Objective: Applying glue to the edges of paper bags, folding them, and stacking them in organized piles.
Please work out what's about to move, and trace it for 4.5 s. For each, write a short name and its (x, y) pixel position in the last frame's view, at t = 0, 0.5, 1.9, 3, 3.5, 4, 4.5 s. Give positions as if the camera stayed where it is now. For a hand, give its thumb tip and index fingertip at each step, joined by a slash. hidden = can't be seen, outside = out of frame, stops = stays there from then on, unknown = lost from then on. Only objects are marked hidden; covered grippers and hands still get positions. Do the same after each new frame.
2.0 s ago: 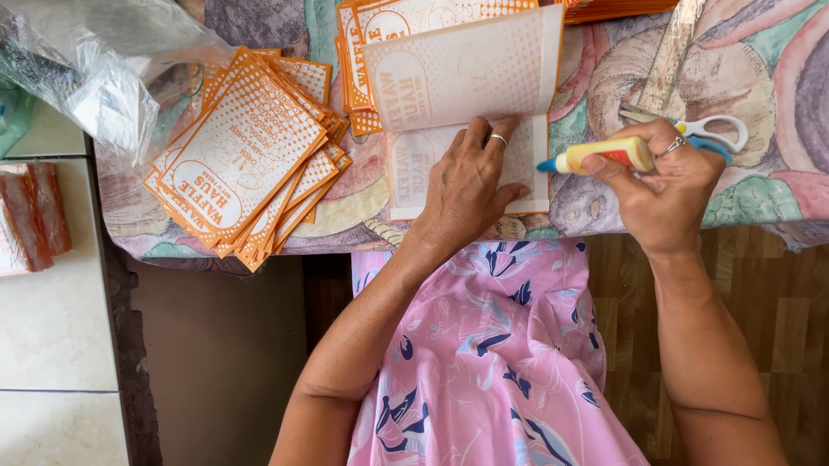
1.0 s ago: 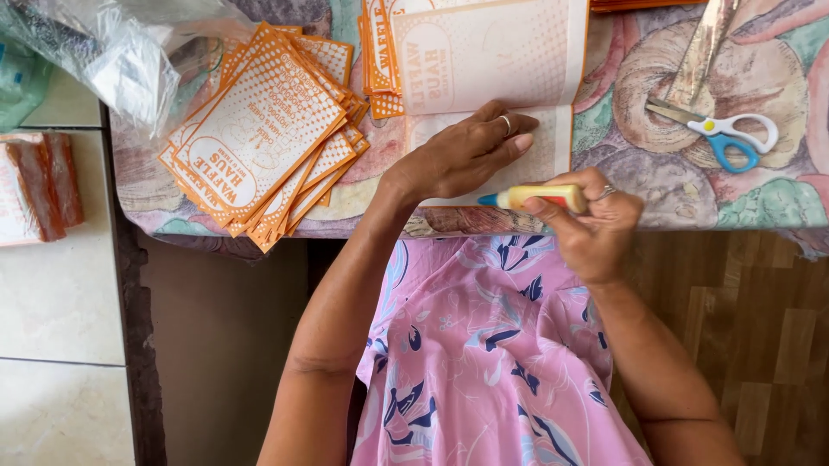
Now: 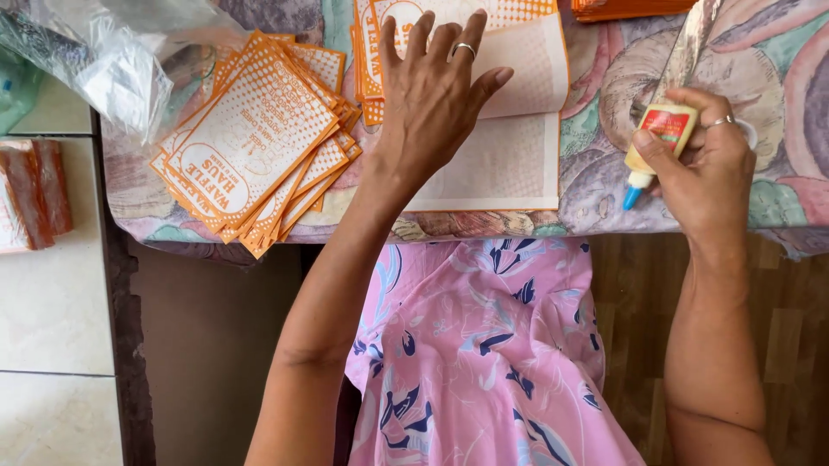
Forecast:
orange and white paper bag: (482, 136) (486, 158) (484, 159) (483, 158) (483, 159) (491, 178) (534, 247)
left hand: (508, 70)/(477, 15) (460, 202)/(459, 195) (427, 212)/(434, 199) (439, 223)/(443, 204) (422, 218)/(411, 178) (447, 235)/(441, 209) (423, 265)/(444, 244)
right hand: (637, 135)/(667, 95) (612, 159)/(618, 154) (546, 203)/(536, 192) (594, 163)/(586, 154) (532, 221)/(533, 187) (570, 219)/(553, 219) (624, 236)/(620, 244)

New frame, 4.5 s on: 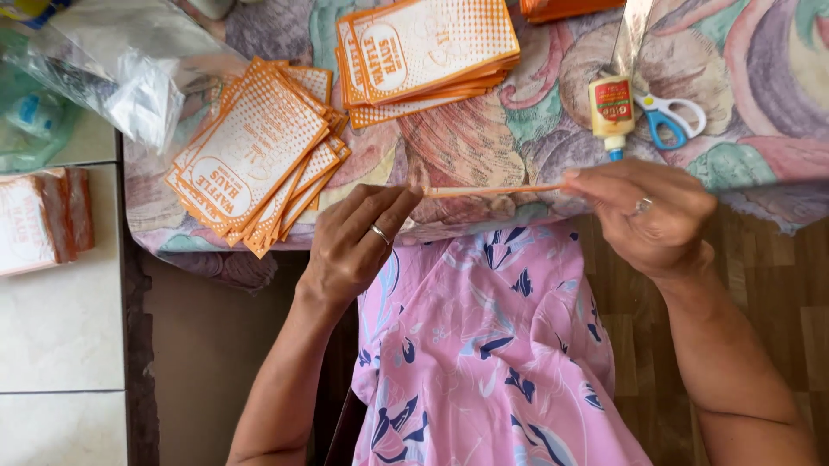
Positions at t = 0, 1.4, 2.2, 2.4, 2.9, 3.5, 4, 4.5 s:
orange and white paper bag: (495, 190) (458, 171) (460, 167) (463, 168) (467, 170) (461, 168) (332, 151) (280, 141)
orange and white paper bag: (435, 45) (435, 45) (435, 45) (435, 45) (435, 45) (439, 47) (488, 124) (454, 170)
left hand: (398, 214)/(414, 193) (497, 165)/(501, 137) (468, 164)/(465, 136) (512, 206)/(442, 121) (472, 225)/(473, 156) (451, 201)/(478, 166) (264, 176)/(286, 139) (378, 172)/(371, 173)
right hand: (575, 175)/(572, 181) (500, 161)/(497, 119) (496, 166)/(497, 119) (496, 167)/(500, 116) (479, 93)/(478, 49) (485, 67)/(475, 64) (523, 154)/(517, 146) (508, 188)/(513, 157)

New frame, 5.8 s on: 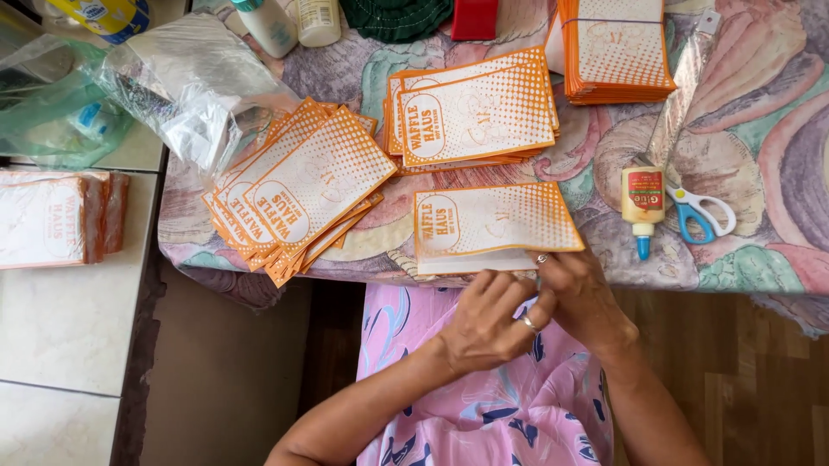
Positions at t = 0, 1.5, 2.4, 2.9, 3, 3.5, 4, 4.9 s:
glue bottle with blue tip: (642, 203) (605, 179) (615, 243) (491, 262) (469, 264) (639, 214) stops
orange and white paper bag: (495, 225) (488, 202) (488, 203) (484, 201) (483, 197) (487, 221) stops
left hand: (537, 306)/(559, 294) (540, 241)/(529, 183) (535, 232)/(528, 185) (509, 184)/(516, 217) (502, 183)/(517, 211) (507, 326)/(502, 321) (450, 268)/(454, 259) (453, 269)/(458, 261)
right hand: (534, 266)/(518, 253) (601, 177)/(617, 171) (603, 241)/(626, 238) (486, 261)/(500, 255) (468, 262)/(481, 257) (641, 198)/(665, 171) (549, 257)/(531, 257) (542, 260)/(533, 250)

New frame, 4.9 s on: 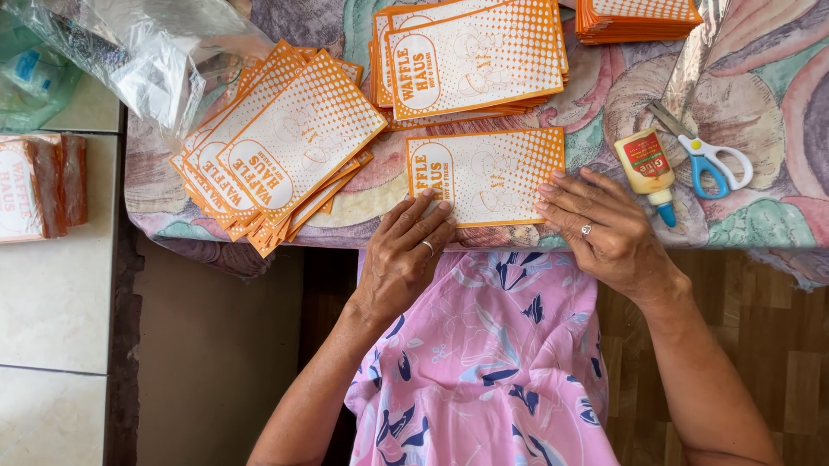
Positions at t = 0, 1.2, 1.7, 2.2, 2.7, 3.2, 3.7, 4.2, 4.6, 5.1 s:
glue bottle with blue tip: (646, 170) (646, 170) (646, 170) (646, 170) (646, 170) (646, 170) (692, 157) (643, 167) (646, 172) (630, 225)
orange and white paper bag: (486, 177) (487, 179) (486, 223) (264, 127) (269, 145) stops
orange and white paper bag: (474, 58) (474, 58) (472, 62) (503, 192) (507, 186) (508, 180) (500, 166) stops
left hand: (451, 233)/(456, 225) (399, 185)/(392, 136) (481, 251)/(508, 206) (279, 131)/(246, 63) (479, 203)/(474, 203) (532, 232)/(539, 235) (542, 196)/(539, 144) (552, 215)/(543, 143) (553, 216)/(543, 143) (548, 200)/(535, 156)
right hand: (547, 220)/(537, 210) (550, 223)/(542, 130) (507, 107)/(503, 72) (542, 212)/(540, 221) (538, 242)/(581, 182) (585, 189)/(556, 183) (659, 163)/(695, 145) (619, 164)/(640, 180) (621, 167)/(643, 174) (611, 215)/(633, 223)

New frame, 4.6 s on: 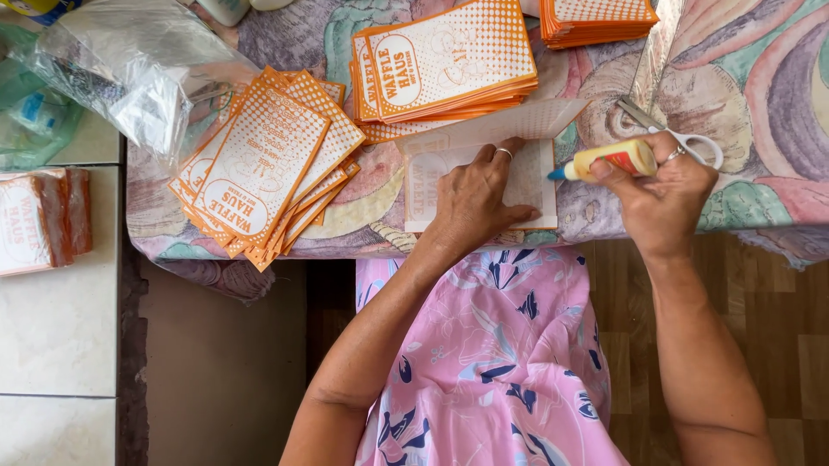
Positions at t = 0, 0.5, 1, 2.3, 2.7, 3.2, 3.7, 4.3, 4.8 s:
glue bottle with blue tip: (609, 162) (599, 211) (460, 226) (636, 172) stops
orange and white paper bag: (481, 164) (480, 166) (478, 168) (477, 186) (479, 186) (480, 186) (476, 185) (473, 188) (475, 194)
left hand: (535, 212)/(519, 143) (528, 197)/(513, 156) (508, 162)/(516, 160) (441, 231)/(447, 219) (443, 231)/(447, 215) (436, 234)/(442, 215) (544, 214)/(542, 161) (412, 176)/(393, 139) (496, 248)/(495, 183)
right hand: (594, 161)/(615, 165) (588, 207)/(610, 213) (451, 227)/(465, 219) (533, 225)/(531, 227) (533, 228)/(529, 226) (543, 224)/(535, 183) (560, 226)/(540, 152) (546, 235)/(540, 150) (531, 255)/(536, 166)

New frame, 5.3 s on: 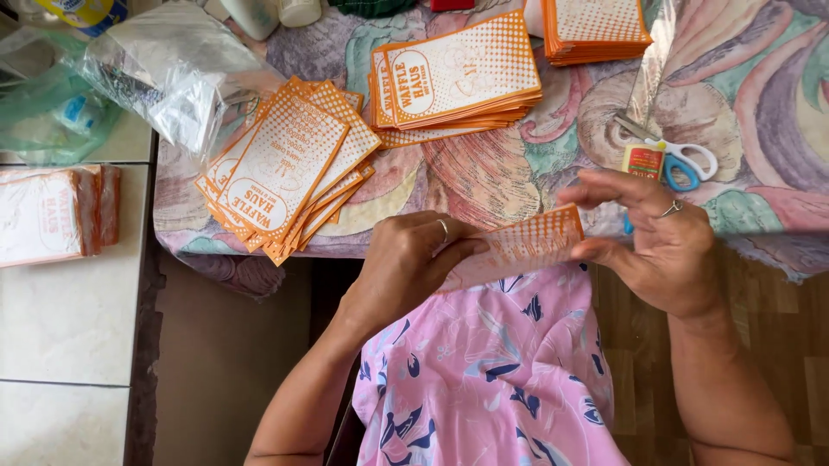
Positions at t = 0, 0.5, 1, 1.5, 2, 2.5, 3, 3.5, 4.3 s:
orange and white paper bag: (510, 250) (522, 250) (506, 236) (452, 187) (454, 183) (458, 184) (461, 217) (262, 165) (263, 161)
orange and white paper bag: (462, 69) (462, 69) (462, 69) (462, 69) (462, 69) (462, 69) (455, 70) (491, 156) (487, 192)
left hand: (483, 245)/(479, 237) (432, 245)/(430, 229) (424, 227)/(420, 224) (376, 209)/(364, 181) (511, 202)/(506, 154) (495, 246)/(427, 134) (416, 239)/(439, 231) (348, 166)/(332, 149) (468, 177)/(466, 179)
right hand: (571, 254)/(592, 175) (604, 208)/(619, 197) (604, 210)/(624, 199) (522, 227)/(509, 232) (510, 232)/(520, 165) (511, 274)/(524, 162) (497, 111)/(482, 82) (523, 180)/(526, 184) (570, 205)/(568, 212)

